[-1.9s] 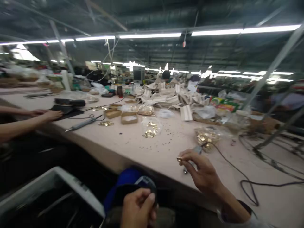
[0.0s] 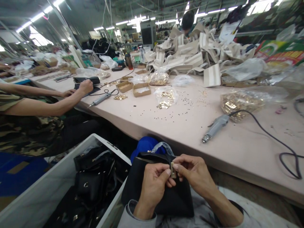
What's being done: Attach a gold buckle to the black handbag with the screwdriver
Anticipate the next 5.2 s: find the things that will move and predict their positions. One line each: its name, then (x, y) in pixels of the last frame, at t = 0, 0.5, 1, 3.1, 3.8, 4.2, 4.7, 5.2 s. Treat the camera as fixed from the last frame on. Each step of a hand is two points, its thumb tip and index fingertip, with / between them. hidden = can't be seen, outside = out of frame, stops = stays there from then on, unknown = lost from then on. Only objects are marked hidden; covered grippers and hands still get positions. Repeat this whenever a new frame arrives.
gold buckle: (173, 172) (172, 174) (170, 193) (162, 178) (151, 175) (150, 158) stops
black handbag: (161, 189) (161, 187) (160, 200) (150, 193) (151, 199) (150, 198) (153, 195) (153, 195)
left hand: (174, 170)/(178, 174) (175, 171)/(174, 174) (168, 181)/(168, 192) (166, 173)/(160, 177) (153, 170)/(151, 175) (151, 163)/(153, 156) (150, 157)/(155, 161) (149, 159)/(154, 162)
right hand: (173, 165)/(172, 167) (170, 164)/(173, 171) (166, 182)/(172, 194) unknown

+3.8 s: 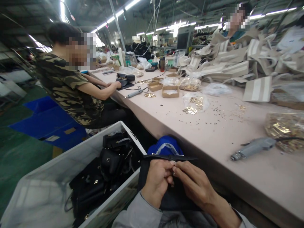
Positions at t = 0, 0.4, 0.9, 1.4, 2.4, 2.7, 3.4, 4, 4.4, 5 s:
gold buckle: (173, 167) (174, 152) (173, 150) (173, 152) (174, 156) (174, 157) (174, 154) (175, 156) (175, 158) (176, 160)
black handbag: (170, 187) (170, 185) (171, 185) (170, 185) (171, 188) (171, 187) (172, 188) (173, 189) (173, 190) (174, 192)
left hand: (176, 164)/(172, 168) (175, 157)/(177, 152) (173, 152)/(177, 158) (172, 153)/(176, 158) (173, 155)/(177, 160) (174, 158)/(177, 159) (171, 164)/(177, 156) (173, 157)/(173, 156) (176, 158)/(175, 160) (174, 160)/(177, 163)
right hand: (184, 176)/(173, 170) (176, 150)/(175, 155) (175, 150)/(172, 149) (175, 152)/(173, 151) (175, 155)/(173, 154) (175, 154)/(173, 154) (175, 154)/(173, 151) (177, 157)/(177, 156) (178, 160)/(178, 158) (178, 160)/(178, 158)

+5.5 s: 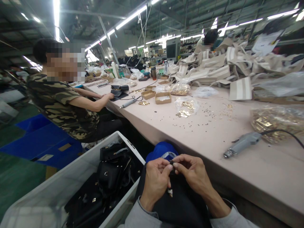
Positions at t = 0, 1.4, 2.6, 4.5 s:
black handbag: (173, 198) (173, 201) (174, 200) (165, 166)
left hand: (173, 165)/(172, 168) (171, 164)/(172, 167) (173, 174)/(173, 167) unknown
right hand: (174, 163)/(173, 163) (173, 166)/(173, 167) (174, 172)/(174, 173) (166, 148)/(167, 156)

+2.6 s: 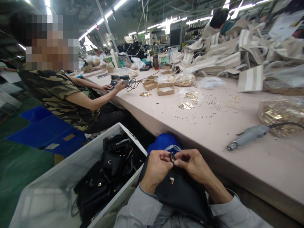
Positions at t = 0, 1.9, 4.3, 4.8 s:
black handbag: (175, 189) (166, 157) hidden hidden
right hand: (175, 163)/(175, 164) (167, 140)/(169, 148) unknown

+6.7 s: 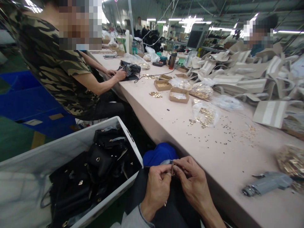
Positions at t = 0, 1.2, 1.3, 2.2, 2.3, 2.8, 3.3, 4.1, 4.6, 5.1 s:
gold buckle: (172, 170) (176, 170) (176, 171) (180, 173) (179, 173) (180, 175) (179, 174) (179, 178) stops
black handbag: (166, 203) (172, 206) (173, 207) (179, 210) (178, 210) (178, 209) (177, 209) (179, 213) stops
small gold backing plate: (173, 168) (176, 170) (177, 171) (180, 173) (179, 173) (180, 175) (179, 174) (179, 178) stops
left hand: (171, 173)/(180, 171) (177, 173)/(177, 169) (176, 173)/(179, 171) (178, 179)/(180, 174) (177, 178)/(180, 174) (178, 178)/(180, 174) (179, 178)/(180, 176) (178, 183)/(179, 178) (177, 184)/(179, 179) (179, 184)/(180, 180)
right hand: (176, 167)/(173, 163) (180, 171)/(173, 165) (181, 173)/(173, 166) (186, 172)/(175, 166) (186, 173)/(175, 166) (186, 175)/(175, 167) (185, 177)/(176, 169) (185, 178)/(178, 171) stops

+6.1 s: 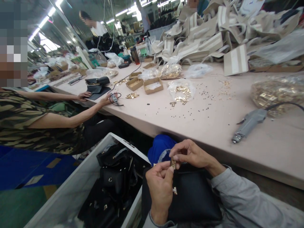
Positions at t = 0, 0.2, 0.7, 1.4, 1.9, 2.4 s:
gold buckle: (173, 163) (172, 162) (173, 159) (171, 157) (171, 157) (169, 156)
small gold backing plate: (173, 163) (172, 162) (173, 159) (171, 157) (171, 157) hidden
left hand: (174, 166)/(174, 165) (174, 165)/(173, 164) (175, 160)/(173, 159) (173, 158)/(173, 156) (173, 159)/(173, 155) (171, 157)/(171, 155)
right hand: (174, 159)/(171, 159) (174, 158)/(169, 157) (171, 154)/(170, 157) stops

